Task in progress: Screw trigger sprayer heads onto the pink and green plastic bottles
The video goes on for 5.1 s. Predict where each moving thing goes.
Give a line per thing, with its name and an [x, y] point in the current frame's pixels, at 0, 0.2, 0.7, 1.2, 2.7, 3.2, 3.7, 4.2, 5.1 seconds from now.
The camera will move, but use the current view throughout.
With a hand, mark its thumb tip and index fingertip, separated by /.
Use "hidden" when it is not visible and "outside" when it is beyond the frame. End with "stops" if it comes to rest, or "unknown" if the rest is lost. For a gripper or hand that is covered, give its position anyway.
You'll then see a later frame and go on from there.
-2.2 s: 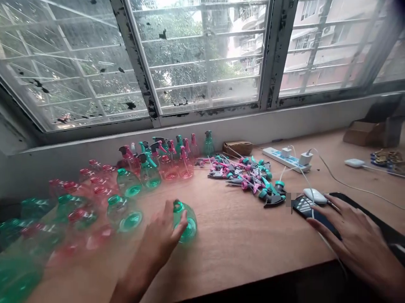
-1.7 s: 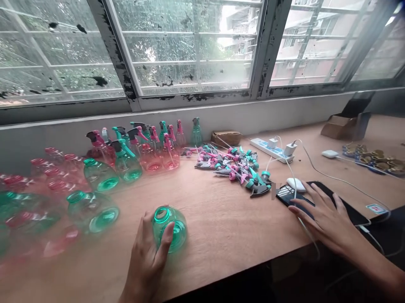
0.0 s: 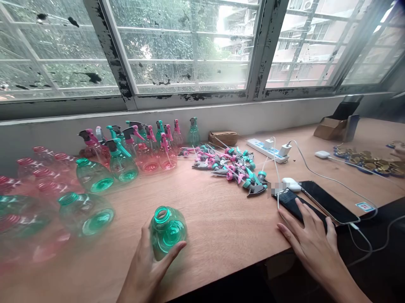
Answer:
green plastic bottle: [168, 231] [168, 231] [174, 233] [182, 231] [179, 228] [192, 232] [195, 233] [197, 230] [197, 239]
teal and grey trigger sprayer: hidden hidden hidden hidden [279, 214] [253, 237] [238, 238] [241, 240] [242, 244]
left hand: [179, 238]/[162, 225] [178, 237]/[162, 228] [183, 244]/[164, 218] [184, 244]/[174, 216] [181, 240]/[165, 217] [185, 245]/[182, 221] [182, 245]/[170, 211] [185, 249]/[172, 214] [187, 257]/[176, 218]
right hand: [282, 226]/[279, 210] [282, 226]/[279, 211] [242, 233]/[239, 210] [211, 179]/[207, 171] [282, 196]/[266, 195] [242, 226]/[234, 220] [226, 234]/[225, 227] [227, 238]/[227, 229] [229, 246]/[230, 237]

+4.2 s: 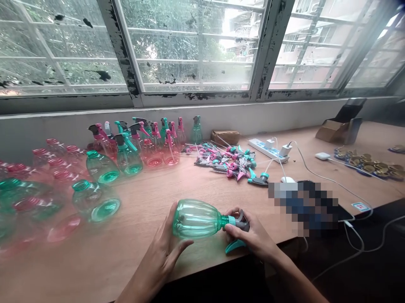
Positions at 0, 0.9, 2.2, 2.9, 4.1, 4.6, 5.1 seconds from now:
green plastic bottle: [198, 219] [197, 227] [199, 229] stops
left hand: [187, 236]/[175, 203] [188, 243]/[179, 207] [190, 249]/[178, 209] [188, 245]/[177, 207] [188, 249]/[176, 210] [190, 253]/[174, 209] [187, 251]/[178, 211]

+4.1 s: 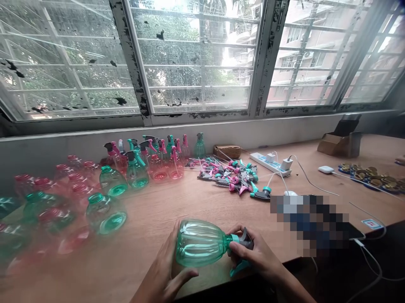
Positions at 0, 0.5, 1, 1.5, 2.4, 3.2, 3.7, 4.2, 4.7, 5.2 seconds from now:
left hand: [192, 264]/[180, 222] [194, 268]/[178, 222] [190, 266]/[182, 224] [188, 266]/[181, 224] [191, 264]/[182, 223] [194, 264]/[185, 221] [193, 266]/[183, 222] [195, 269]/[182, 223] [195, 279]/[177, 224] [195, 282]/[176, 225]

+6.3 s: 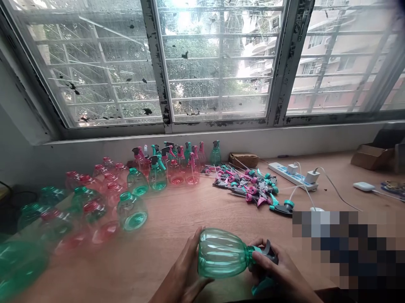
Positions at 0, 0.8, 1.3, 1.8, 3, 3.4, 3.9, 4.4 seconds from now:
left hand: [211, 277]/[200, 228] [210, 273]/[201, 229] [209, 279]/[199, 229] [212, 281]/[198, 227] [211, 278]/[200, 227] [213, 295]/[201, 233] [213, 284]/[202, 230] [209, 275]/[203, 229]

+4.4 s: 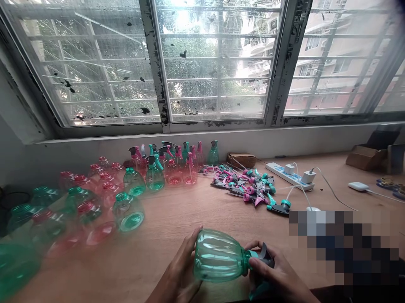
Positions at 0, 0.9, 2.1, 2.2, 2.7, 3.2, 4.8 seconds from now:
green plastic bottle: [220, 256] [219, 254] [219, 265] [220, 265] [212, 257] [202, 219] [202, 180]
teal and grey trigger sprayer: [263, 262] [260, 261] [260, 263] [260, 263] [253, 247] [206, 197] [201, 163]
pink plastic bottle: [173, 174] [173, 174] [173, 174] [173, 174] [173, 174] [173, 174] [176, 208]
left hand: [206, 276]/[200, 229] [206, 275]/[198, 229] [206, 297]/[199, 234] [209, 301]/[200, 236] [207, 284]/[194, 239] [207, 238]/[198, 209] [187, 200]/[183, 204]
right hand: [249, 257]/[246, 254] [248, 260]/[246, 263] [249, 269]/[245, 260] [250, 267]/[244, 256] [264, 251]/[244, 241] [205, 224]/[200, 199] [250, 189]/[255, 186]

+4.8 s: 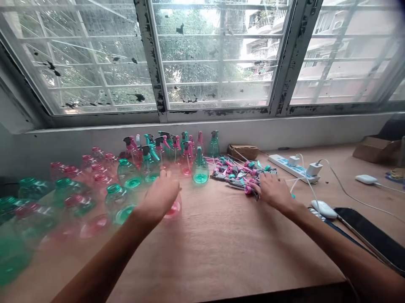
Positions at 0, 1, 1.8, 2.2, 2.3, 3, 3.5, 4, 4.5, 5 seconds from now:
pink plastic bottle: [171, 202] [193, 234] [203, 240] [207, 241] [211, 240] [209, 242] [213, 243] [215, 238] [215, 235] [216, 234]
pink and grey trigger sprayer: hidden [269, 196] [249, 246] [249, 256] [253, 254] [253, 256] [257, 254] [257, 255] [255, 253] [256, 252]
left hand: [184, 193]/[179, 197] [199, 243]/[189, 213] [203, 257]/[201, 223] [203, 245]/[189, 214] [206, 247]/[195, 215] [201, 253]/[190, 217] [204, 259]/[192, 218] [201, 255]/[192, 218] [201, 250]/[195, 222] [200, 251]/[192, 224]
right hand: [251, 182]/[257, 178] [269, 196]/[270, 182] [239, 242]/[238, 232] [241, 250]/[236, 240] [241, 248]/[237, 239] [238, 251]/[237, 246] [245, 246]/[243, 246] stops

